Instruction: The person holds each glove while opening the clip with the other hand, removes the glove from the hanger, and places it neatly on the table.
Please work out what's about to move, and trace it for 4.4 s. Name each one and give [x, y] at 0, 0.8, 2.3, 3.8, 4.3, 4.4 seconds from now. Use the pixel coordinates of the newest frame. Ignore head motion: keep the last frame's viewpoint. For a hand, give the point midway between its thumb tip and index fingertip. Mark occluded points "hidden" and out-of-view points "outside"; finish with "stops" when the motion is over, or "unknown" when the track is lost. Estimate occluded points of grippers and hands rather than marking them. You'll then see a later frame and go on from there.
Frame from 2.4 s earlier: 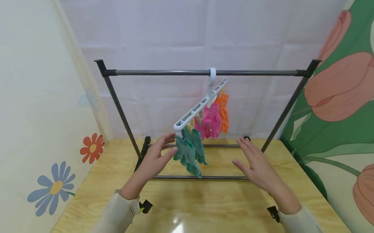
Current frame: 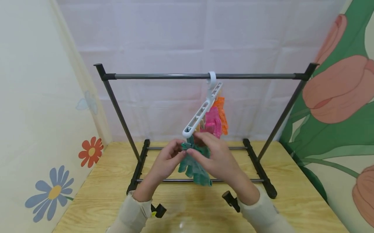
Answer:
green glove: [194, 164] [195, 165] [190, 166] [174, 167] [166, 168] [164, 168]
left hand: [190, 149] [191, 149] [188, 151] [170, 154] [161, 155] [160, 155]

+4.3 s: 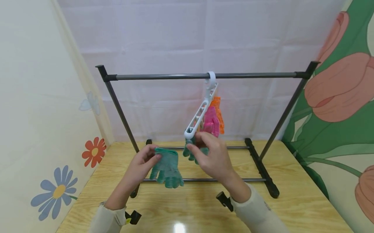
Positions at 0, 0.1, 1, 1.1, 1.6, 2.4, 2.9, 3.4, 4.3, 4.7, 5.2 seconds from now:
green glove: [167, 167] [166, 167] [152, 169] [150, 168] [139, 169] [124, 169] [117, 169] [113, 167] [110, 170] stops
left hand: [163, 154] [161, 154] [147, 156] [145, 156] [132, 157] [117, 157] [111, 156] [108, 155] [104, 154] [104, 159] [104, 158]

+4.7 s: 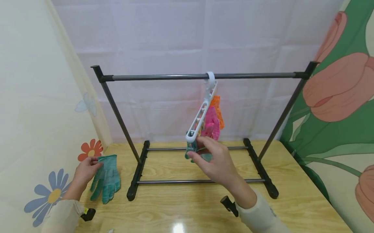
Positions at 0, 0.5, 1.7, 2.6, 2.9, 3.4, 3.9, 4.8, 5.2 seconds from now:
left hand: [100, 161] [100, 160] [102, 156] [105, 153] [105, 153] [107, 153] [110, 152] [118, 150] [121, 150]

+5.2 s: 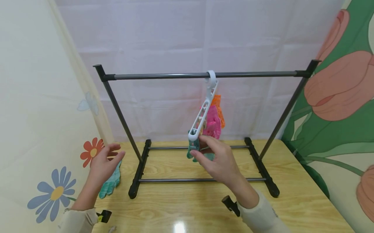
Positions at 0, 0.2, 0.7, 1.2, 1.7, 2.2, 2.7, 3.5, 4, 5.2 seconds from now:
left hand: [123, 148] [125, 148] [132, 147] [139, 147] [145, 147] [151, 145] [158, 144] [168, 142] [175, 140] [190, 137]

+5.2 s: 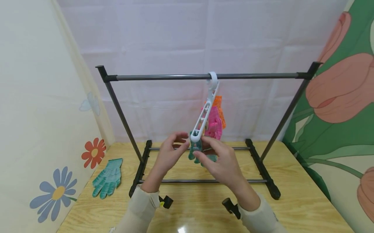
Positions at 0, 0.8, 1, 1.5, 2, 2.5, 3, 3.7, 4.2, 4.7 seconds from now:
left hand: [192, 138] [198, 139] [198, 139] [199, 141] stops
right hand: [198, 148] [198, 148] [198, 148] [199, 147] [200, 148] [208, 143] [210, 138] [206, 134] [206, 131] [205, 131]

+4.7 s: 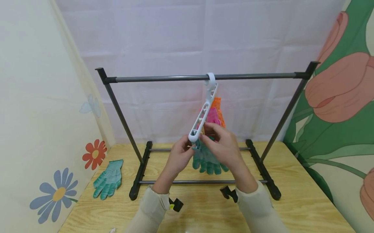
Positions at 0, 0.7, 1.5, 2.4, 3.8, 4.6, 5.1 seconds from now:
green glove: [208, 159] [206, 160] [202, 161] [197, 162] [187, 164] [178, 164] [174, 166]
left hand: [200, 143] [200, 144] [200, 146] [197, 148] [185, 152] [177, 154] [171, 157]

